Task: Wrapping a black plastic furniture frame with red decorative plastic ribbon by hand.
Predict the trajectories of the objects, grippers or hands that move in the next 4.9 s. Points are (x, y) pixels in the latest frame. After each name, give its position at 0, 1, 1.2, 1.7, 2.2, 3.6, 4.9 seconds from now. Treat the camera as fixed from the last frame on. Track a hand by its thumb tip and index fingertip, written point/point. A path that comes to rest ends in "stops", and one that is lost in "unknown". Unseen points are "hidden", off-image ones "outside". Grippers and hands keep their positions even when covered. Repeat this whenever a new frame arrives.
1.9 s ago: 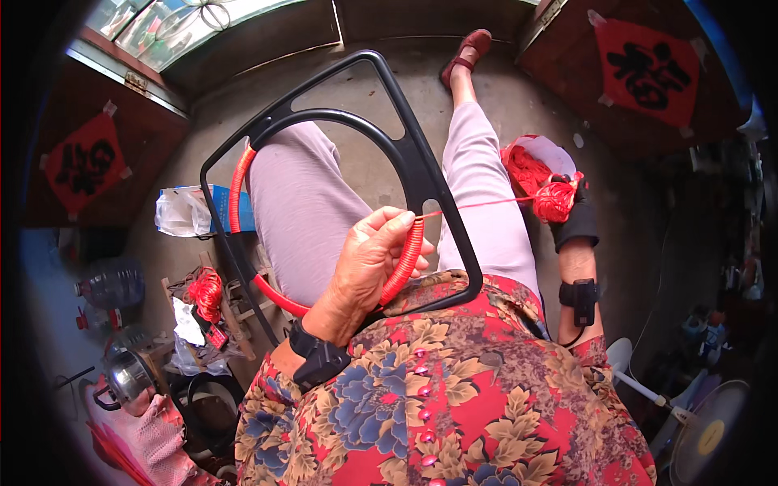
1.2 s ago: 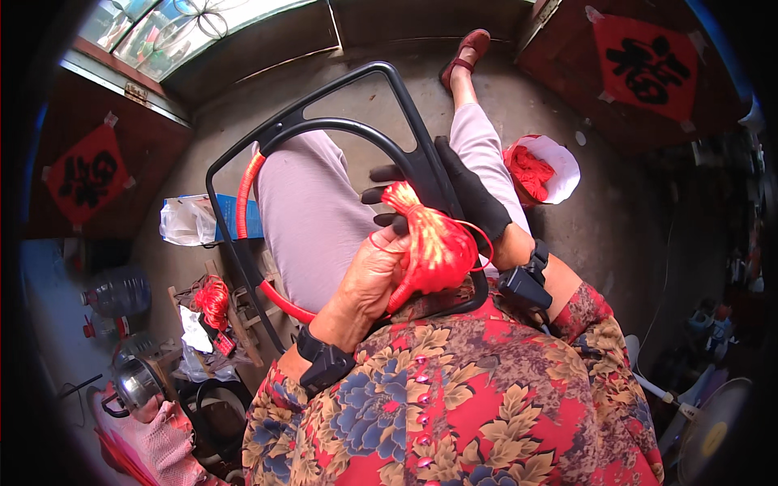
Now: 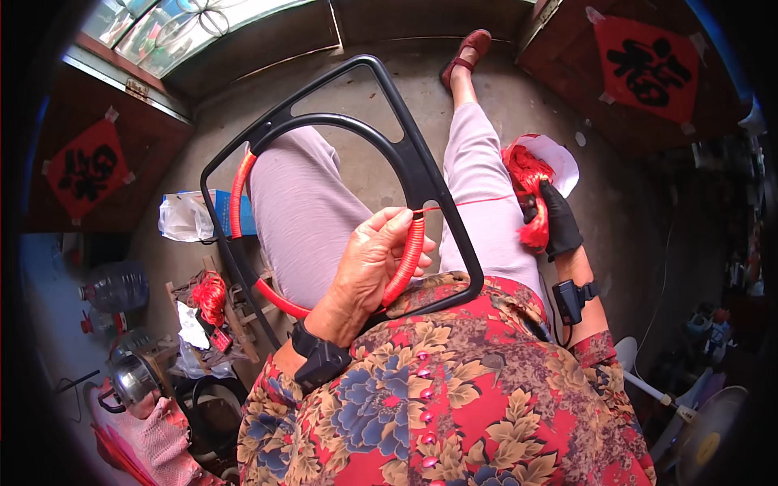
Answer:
bundle of red plastic ribbon: (535, 213) (438, 239) (440, 263) (524, 227) (562, 194) (439, 261) (399, 176)
right hand: (545, 183)/(536, 188) (435, 236)/(421, 211) (443, 261)/(426, 235) (531, 201)/(508, 207) (582, 178)/(566, 175) (439, 250)/(429, 211) (437, 161)/(435, 146)

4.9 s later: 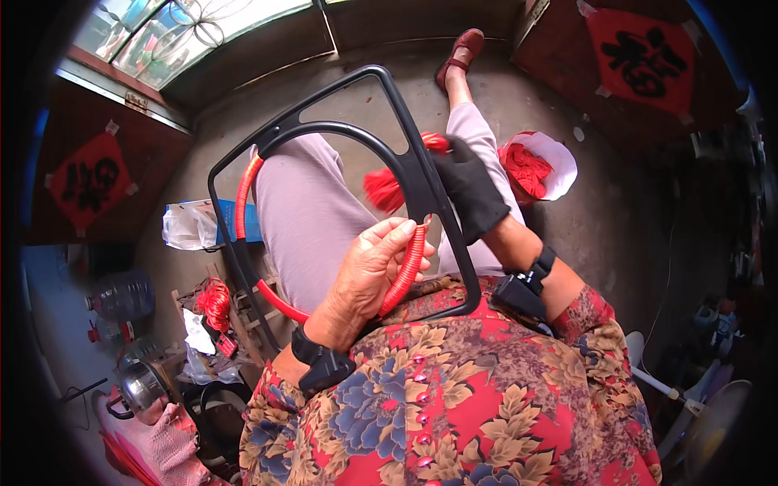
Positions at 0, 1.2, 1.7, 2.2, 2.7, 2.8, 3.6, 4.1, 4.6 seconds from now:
black plastic furniture frame: (419, 186) (415, 179) (411, 180) (422, 184) (413, 180) (414, 182) (416, 182) (438, 185) (430, 191)
bundle of red plastic ribbon: (395, 180) (434, 258) (534, 223) (368, 198) (436, 270) (432, 267) (483, 216) (394, 147) (436, 74)
left hand: (405, 222)/(418, 227) (400, 216)/(409, 218) (396, 212)/(406, 218) (403, 222)/(417, 225) (402, 218)/(410, 217) (400, 219)/(409, 220) (407, 214)/(418, 218) (428, 222)/(440, 230) (409, 219)/(423, 232)
right hand: (431, 163)/(429, 148) (442, 245)/(425, 229) (534, 179)/(515, 188) (416, 167)/(402, 154) (424, 248)/(420, 232) (428, 254)/(420, 240) (482, 188)/(475, 175) (417, 125)/(404, 104) (446, 71)/(448, 45)

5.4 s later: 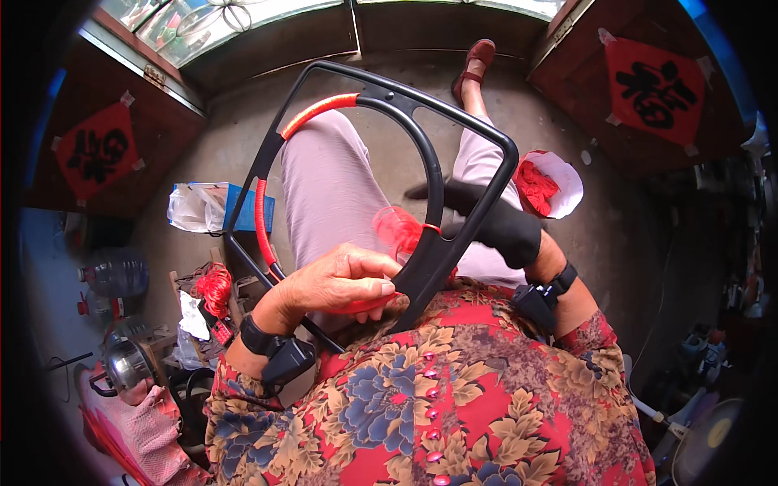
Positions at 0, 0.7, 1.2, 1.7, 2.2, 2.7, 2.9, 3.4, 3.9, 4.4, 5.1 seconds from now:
black plastic furniture frame: (424, 267) (425, 264) (431, 257) (429, 260) (405, 260) (416, 269) stops
bundle of red plastic ribbon: (397, 231) (483, 250) (488, 229) (519, 207) (485, 216) (417, 209) (431, 204) (523, 179) (570, 237) (534, 217) (420, 201)
left hand: (394, 286)/(406, 293) (422, 246)/(430, 246) (426, 228)/(432, 224) (433, 232)/(435, 224) (409, 230)/(414, 225) (415, 217)/(419, 240) (410, 203)/(426, 234) (426, 238)/(432, 234) (419, 232)/(421, 225) (415, 230)/(418, 228) (408, 209)/(418, 232)
right hand: (443, 225)/(423, 199) (490, 276)/(458, 234) (477, 224)/(464, 215) (554, 183)/(526, 179) (488, 212)/(478, 199) (427, 216)/(405, 189) (450, 204)/(423, 184) (528, 169)/(518, 155) (580, 225)/(561, 219) (549, 200)/(526, 199) (434, 185)/(406, 185)

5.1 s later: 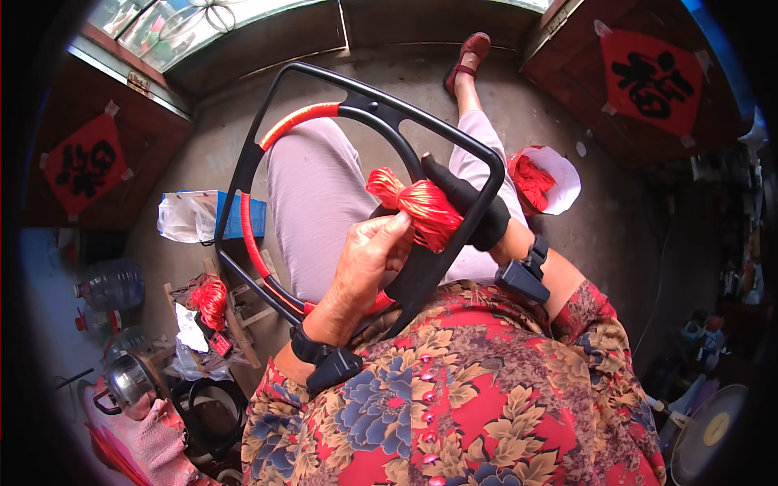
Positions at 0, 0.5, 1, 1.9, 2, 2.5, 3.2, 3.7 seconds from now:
bundle of red plastic ribbon: (416, 207) (516, 172) (569, 230) (417, 200) (416, 201) (409, 170) (519, 201) (528, 202)
left hand: (404, 216)/(416, 238) (408, 231)/(419, 233) (408, 229)/(413, 231) (404, 210)/(414, 238) (403, 210)/(414, 237) (400, 224)/(418, 236) (410, 228)/(415, 229) (409, 238)/(410, 244)
right hand: (431, 190)/(401, 190) (522, 166)/(508, 155) (580, 230)/(570, 206) (430, 198)/(401, 178) (435, 207)/(405, 176) (452, 168)/(435, 157) (550, 182)/(526, 171) (551, 185)/(527, 182)

